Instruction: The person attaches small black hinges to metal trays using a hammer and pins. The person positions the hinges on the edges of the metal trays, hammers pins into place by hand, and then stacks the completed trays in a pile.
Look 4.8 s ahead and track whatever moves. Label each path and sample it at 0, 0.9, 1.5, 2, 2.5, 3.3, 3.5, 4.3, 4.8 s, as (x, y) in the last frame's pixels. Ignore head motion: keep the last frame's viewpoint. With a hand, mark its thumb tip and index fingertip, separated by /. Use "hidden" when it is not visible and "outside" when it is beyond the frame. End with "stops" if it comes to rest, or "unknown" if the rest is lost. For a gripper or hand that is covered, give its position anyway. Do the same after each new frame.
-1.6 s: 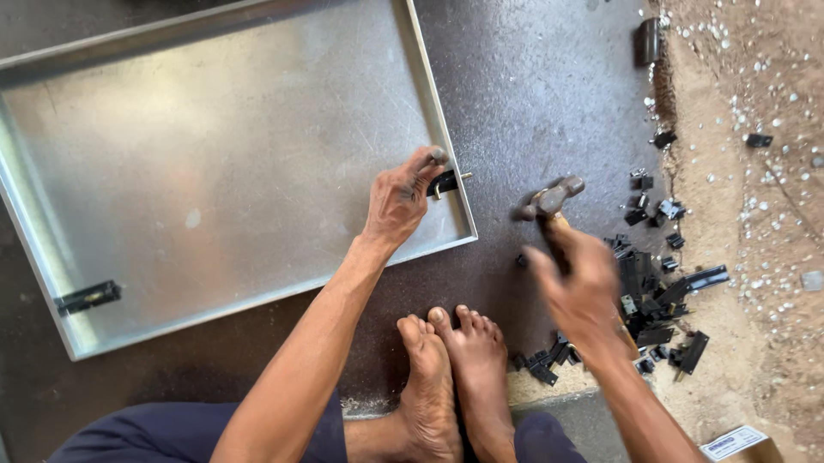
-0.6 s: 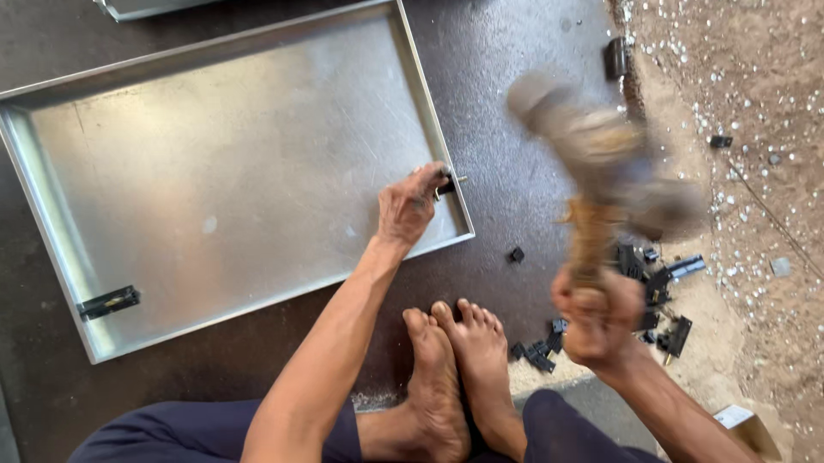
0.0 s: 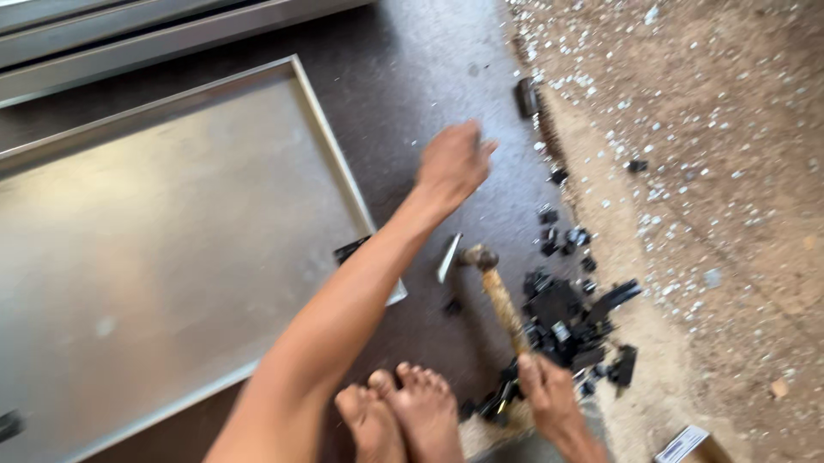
wooden-handled hammer: (502, 302) (451, 311) outside outside (499, 341) (444, 393) (444, 393) (452, 315) (374, 329)
metal tray with black hinges: (148, 264) (148, 264) (148, 264) (148, 264) (148, 264) (151, 264) (107, 252) (162, 248) (160, 261)
thick dark metal cylinder: (527, 98) (350, 220) (357, 233) (355, 217) (450, 320) (453, 314) (458, 329) (478, 392) (478, 392)
left hand: (499, 144)/(476, 148) (361, 226)/(362, 199) (353, 237)/(357, 222) (348, 226)/(356, 209) (365, 275)/(352, 251) (319, 341)/(299, 341) (286, 303)/(260, 305) (342, 332)/(330, 326) (343, 328)/(331, 326)
right hand: (525, 357)/(526, 381) (502, 358)/(501, 387) (538, 359)/(513, 353) (537, 340)/(507, 324) (534, 353)/(545, 359) (441, 298)/(444, 288) (364, 253)/(372, 239) (508, 364)/(508, 362) (444, 358)/(457, 384)

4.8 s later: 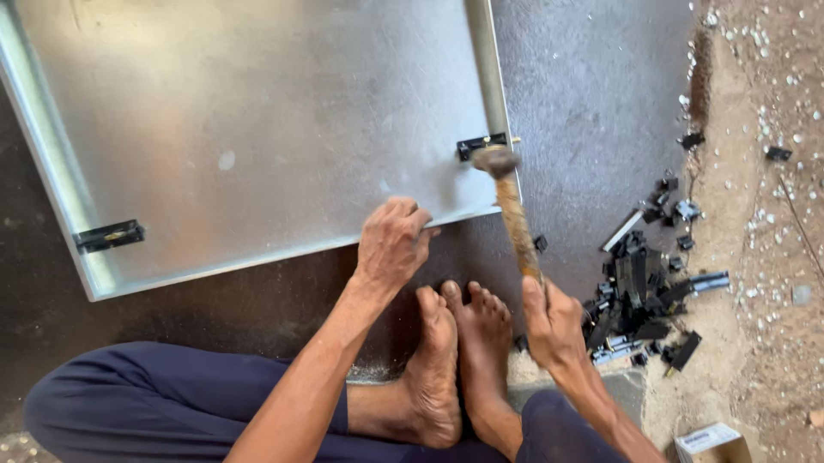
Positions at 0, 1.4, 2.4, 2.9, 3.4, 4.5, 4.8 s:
wooden-handled hammer: (515, 221) (737, 225) (578, 203) (552, 179) stops
metal tray with black hinges: (264, 116) (264, 116) (264, 116) (327, 138) outside hidden hidden
left hand: (436, 225)/(425, 221) (454, 133)/(438, 122) (464, 118)/(435, 101) (312, 263)/(323, 274) outside outside outside
right hand: (532, 278)/(533, 306) (605, 277)/(577, 284) (588, 254)/(606, 257) (451, 256)/(456, 238) (87, 344)/outside (261, 65)/(269, 49) (448, 146)/(459, 98)

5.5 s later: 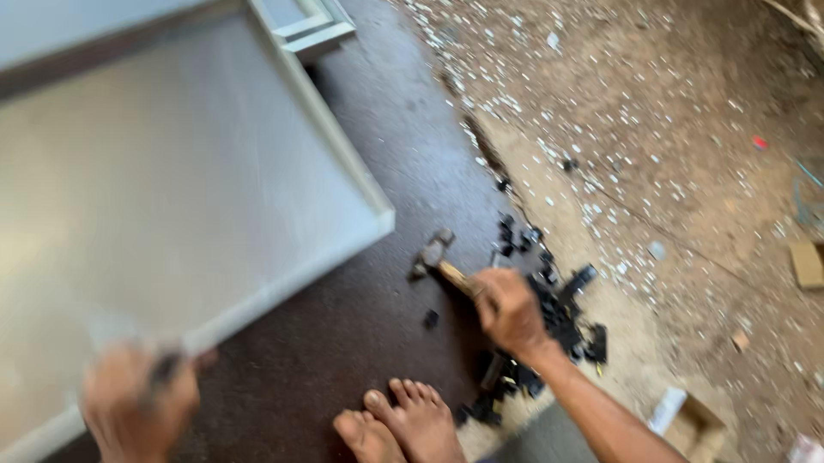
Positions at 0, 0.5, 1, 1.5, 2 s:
wooden-handled hammer: (457, 278) (431, 302) stops
plain metal tray: (142, 219) (137, 413) (155, 396) stops
small black hinge: hidden hidden (369, 333) (365, 325) (263, 296)
left hand: (201, 342)/(169, 351) outside (355, 347)/(353, 333) (407, 342)/(377, 344) (265, 310)/(248, 290)
right hand: (479, 291)/(476, 277) (518, 302)/(526, 282) (392, 409)/(385, 386) outside/(395, 447) outside/(393, 459)

